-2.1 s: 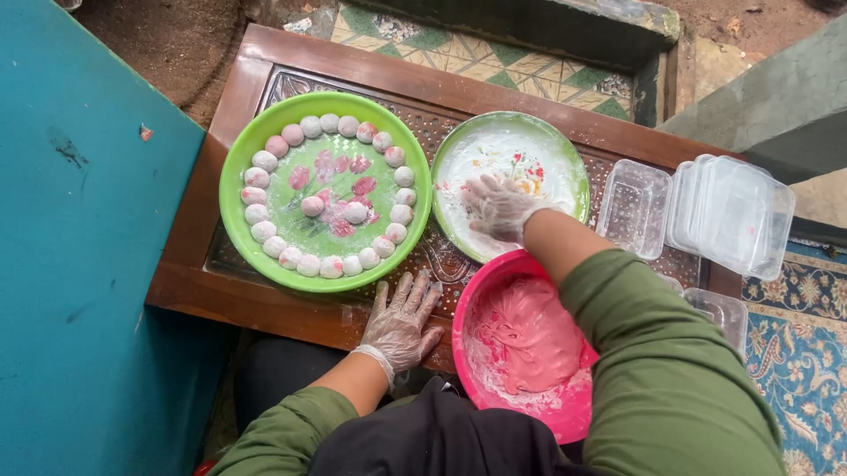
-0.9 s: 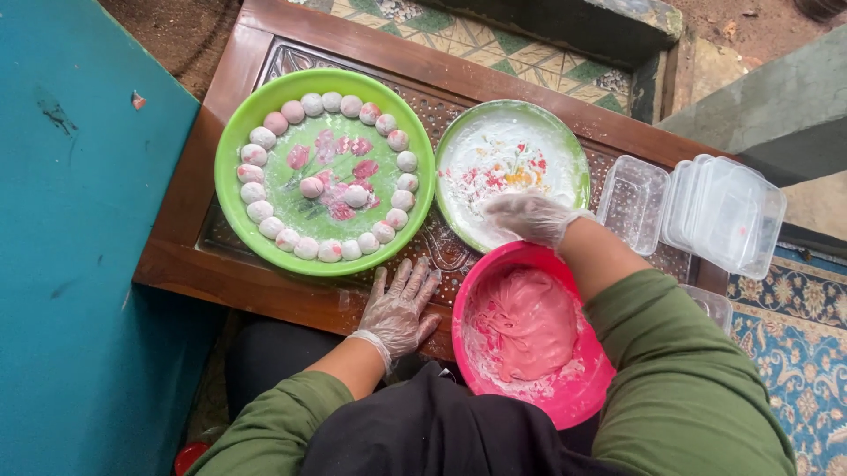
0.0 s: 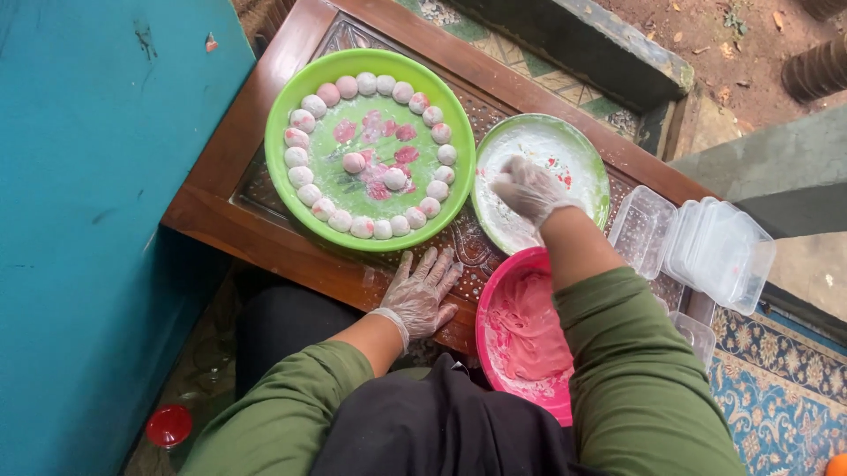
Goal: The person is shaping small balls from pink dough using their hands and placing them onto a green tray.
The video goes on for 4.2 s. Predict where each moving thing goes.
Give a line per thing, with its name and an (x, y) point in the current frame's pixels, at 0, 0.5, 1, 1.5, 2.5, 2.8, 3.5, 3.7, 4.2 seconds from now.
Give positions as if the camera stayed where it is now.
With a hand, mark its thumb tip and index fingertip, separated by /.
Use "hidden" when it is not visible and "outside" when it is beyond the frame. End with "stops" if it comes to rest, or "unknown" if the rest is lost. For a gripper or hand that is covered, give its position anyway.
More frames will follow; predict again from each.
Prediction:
flour-coated dough ball: (503, 182) (395, 143) (397, 152) stops
small piece of pink dough: hidden hidden hidden hidden hidden (561, 328) (643, 370) (625, 370) (596, 367)
left hand: (456, 308)/(458, 268) (453, 307)/(457, 266) (447, 302)/(449, 260) (478, 371)/(497, 347) (477, 369)/(470, 357) (476, 367)/(468, 359) (500, 407)/(479, 369) (546, 383)/(538, 362) (561, 366)/(546, 360)
right hand: (494, 189)/(500, 182) (414, 155)/(406, 131) (556, 303)/(556, 291) (547, 303)/(542, 289) (524, 338)/(521, 320) (562, 349)/(547, 334) (632, 388)/(645, 348) (606, 384)/(639, 344) (590, 389)/(616, 369)

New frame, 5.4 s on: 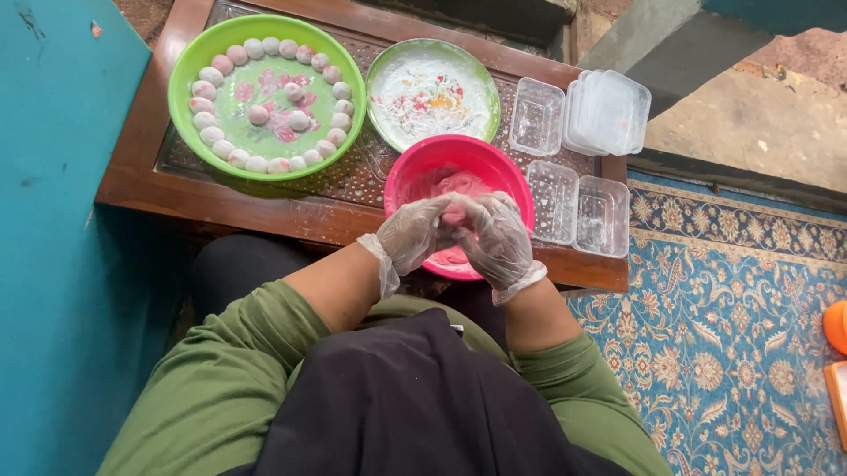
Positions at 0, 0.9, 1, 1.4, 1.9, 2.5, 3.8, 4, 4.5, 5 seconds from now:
small piece of pink dough: (454, 214) (451, 234) (452, 224) (452, 244) (448, 243) (436, 264) (438, 254) (448, 244) (421, 242) (434, 251)
left hand: (459, 194)/(474, 198) (456, 229)/(454, 237) (441, 222)/(442, 232) (467, 234)/(476, 222) (436, 230)/(438, 245) (441, 250)/(451, 259) (435, 244)/(444, 260) (432, 241)/(442, 248) (442, 245)/(444, 258) (437, 237)/(452, 246)
right hand: (451, 230)/(451, 204) (439, 239)/(440, 225) (456, 235)/(457, 225) (438, 245)/(436, 197) (468, 234)/(467, 245) (430, 255)/(425, 236) (434, 259)/(430, 242) (464, 243)/(456, 234) (423, 253)/(416, 235) (423, 254)/(423, 205)

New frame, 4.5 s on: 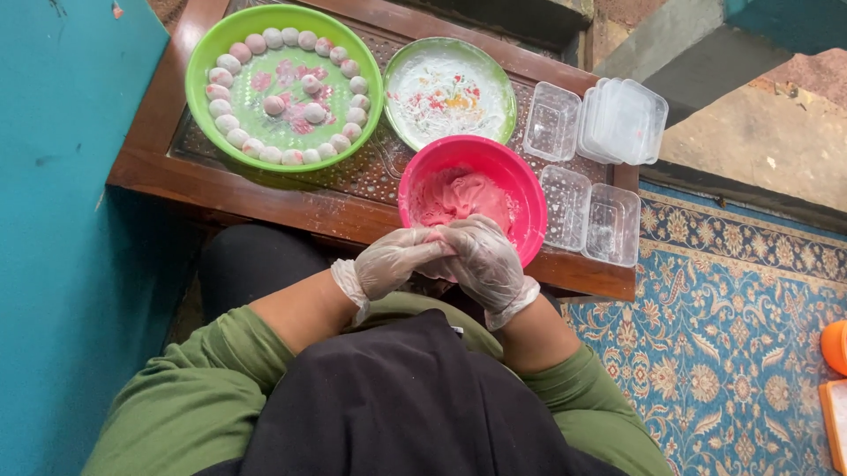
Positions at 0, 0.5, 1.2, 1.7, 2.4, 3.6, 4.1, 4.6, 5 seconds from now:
small piece of pink dough: (437, 239) (450, 249) (455, 246) (448, 237) (416, 245) (426, 246) (421, 246) stops
left hand: (460, 244)/(461, 256) (454, 235)/(468, 245) (461, 245)/(466, 250) (469, 247)/(477, 235) (407, 184)/(439, 183) (438, 197)/(461, 184) (424, 194)/(456, 186) (418, 198)/(444, 186) (418, 210)/(443, 196)
right hand: (437, 250)/(431, 232) (438, 252)/(440, 202) (442, 251)/(450, 204) (460, 234)/(461, 195) (415, 243)/(411, 225) (414, 246)/(419, 222) (411, 246)/(412, 214) (411, 248)/(409, 223) (406, 248)/(402, 229)

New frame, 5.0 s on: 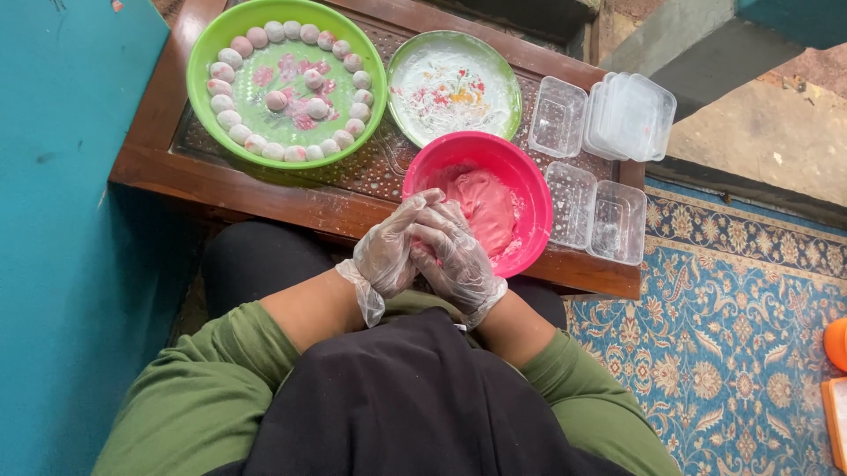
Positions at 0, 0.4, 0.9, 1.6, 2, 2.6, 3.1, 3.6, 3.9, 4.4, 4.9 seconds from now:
small piece of pink dough: (420, 247) (419, 246) (418, 245) (431, 229) (428, 232) (451, 227) (457, 221) (440, 230) stops
left hand: (421, 208)/(446, 194) (420, 205)/(443, 194) (423, 200)/(438, 196) (434, 204)/(444, 177) (429, 214)/(429, 184) (455, 243)/(473, 212) (443, 239)/(440, 237) (454, 232)/(458, 231) (442, 228)/(445, 230) (448, 215)/(455, 223) (460, 221)/(461, 222)
right hand: (409, 246)/(404, 227) (410, 245)/(405, 224) (409, 250)/(406, 227) (417, 225)/(425, 192) (417, 234)/(418, 211) (435, 232)/(431, 228) (463, 223)/(458, 225) (430, 237)/(426, 213) (447, 231)/(443, 224) (439, 230)/(431, 205) (425, 235)/(425, 195)

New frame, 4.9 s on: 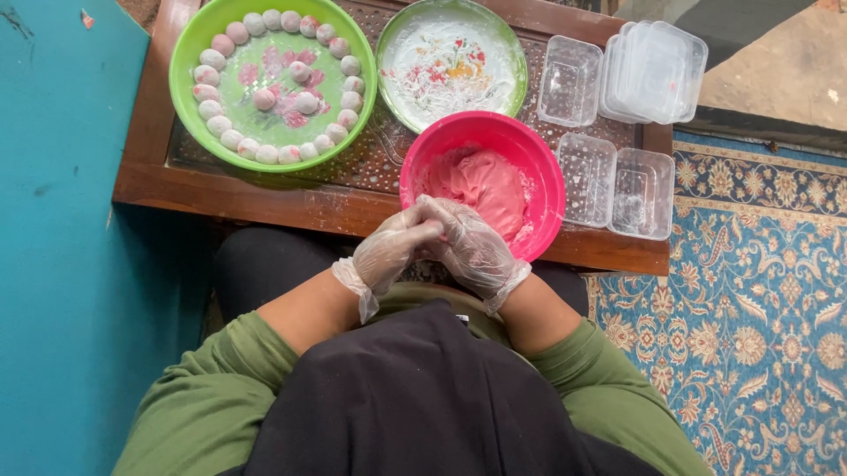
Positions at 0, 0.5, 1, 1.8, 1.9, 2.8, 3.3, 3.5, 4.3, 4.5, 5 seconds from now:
left hand: (456, 224)/(458, 224) (453, 217)/(456, 221) (446, 220)/(451, 221) (439, 216)/(445, 216) (438, 215)/(444, 214) (443, 217)/(449, 217) (441, 219)/(446, 217) (441, 218)/(445, 217) (436, 219)/(442, 217) (437, 218)/(440, 214) (433, 219)/(435, 215)
right hand: (424, 237)/(419, 196) (433, 230)/(426, 196) (425, 234)/(417, 198) (418, 227)/(410, 195) (424, 228)/(415, 200) (411, 225)/(402, 192) (418, 229)/(409, 197) (419, 229)/(413, 198) stops

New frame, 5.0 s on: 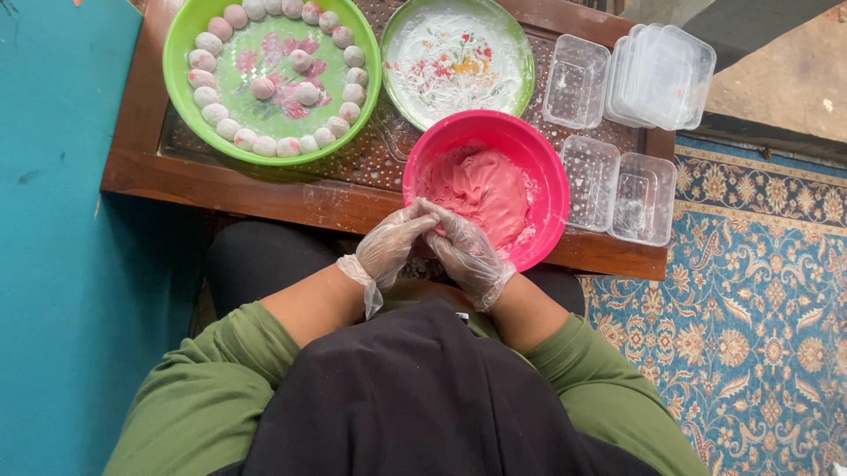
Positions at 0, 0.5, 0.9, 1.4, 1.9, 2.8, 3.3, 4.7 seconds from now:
small piece of pink dough: (438, 230) (432, 217) (437, 212) (450, 203) (449, 216) (467, 202) (471, 225) (479, 225)
left hand: (441, 220)/(442, 215) (437, 207)/(441, 202) (437, 204)/(446, 200) (440, 195)/(454, 194) (455, 207)/(463, 191) (443, 184)/(476, 189) (464, 222)/(479, 209) (458, 208)/(484, 201)
right hand: (427, 228)/(422, 202) (419, 223)/(415, 190) (428, 212)/(422, 189) (460, 203)/(459, 182) (429, 240)/(442, 172) (470, 211)/(475, 186) (474, 226)/(476, 218) (491, 225)/(497, 226)

